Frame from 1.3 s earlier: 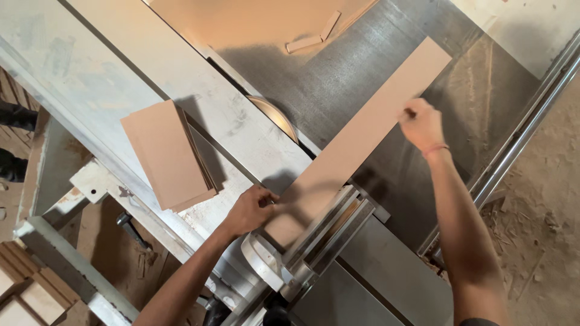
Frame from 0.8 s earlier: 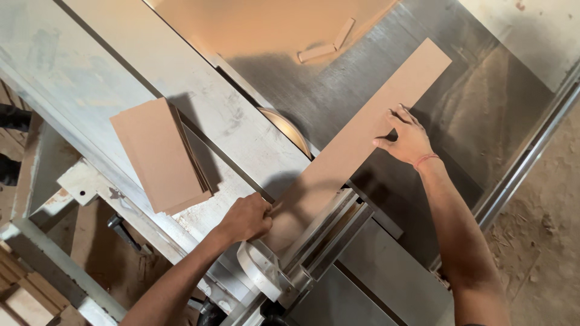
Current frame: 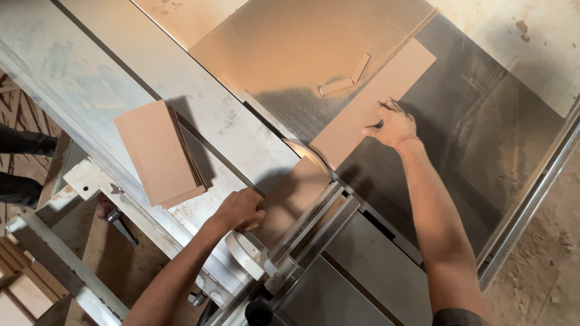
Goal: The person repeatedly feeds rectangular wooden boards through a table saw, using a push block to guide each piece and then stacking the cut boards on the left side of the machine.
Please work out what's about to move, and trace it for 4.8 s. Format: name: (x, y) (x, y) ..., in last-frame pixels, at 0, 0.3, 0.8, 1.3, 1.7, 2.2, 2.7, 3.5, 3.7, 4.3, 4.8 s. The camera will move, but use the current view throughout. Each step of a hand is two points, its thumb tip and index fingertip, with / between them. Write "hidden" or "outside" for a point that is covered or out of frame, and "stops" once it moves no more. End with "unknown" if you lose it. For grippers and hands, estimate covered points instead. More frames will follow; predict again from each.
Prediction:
long brown MDF strip: (344, 140) (405, 122) (430, 153) (405, 149) (321, 167) (322, 171) (321, 168) (377, 138) (398, 163) (381, 150) (366, 139)
small rectangular MDF piece: hidden (286, 202) (283, 172) (155, 144) (160, 144) (160, 144) (160, 144) (160, 144) (160, 144) hidden hidden
small rectangular MDF piece: hidden hidden hidden hidden hidden hidden hidden (290, 203) (289, 201) (170, 139) (158, 143)
metal sliding saw table with crosscut fence: (228, 166) (224, 162) (218, 161) (218, 161) (218, 161) (228, 157) (226, 155) (230, 162) stops
left hand: (255, 215)/(253, 218) (260, 207)/(256, 205) (234, 188)/(236, 166) (166, 163)/(157, 156) (275, 194)/(277, 180) (262, 203)/(264, 197) (260, 210)/(264, 201) (263, 208)/(266, 198) (267, 207)/(267, 199) (156, 157)/(148, 146) (200, 167)/(201, 162)
right hand: (367, 133)/(379, 105) (406, 147)/(409, 129) (410, 155)/(438, 145) (413, 163)/(409, 162) (383, 166)/(379, 165) (368, 144)/(376, 118) (362, 149)/(368, 117) (392, 147)/(407, 110) (413, 163)/(423, 128) (387, 118)/(410, 120) (391, 135)/(403, 125)

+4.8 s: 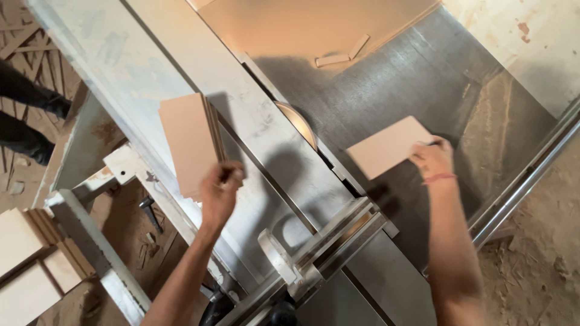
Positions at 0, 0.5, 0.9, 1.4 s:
long brown MDF strip: (391, 148) (315, 209) stops
left hand: (235, 172)/(235, 167) (301, 204)/(299, 192) (293, 211)/(297, 196) (293, 212)/(296, 195)
right hand: (417, 145)/(429, 136) (395, 182)/(394, 175) (378, 237)/(374, 237) (305, 242)/(321, 240)

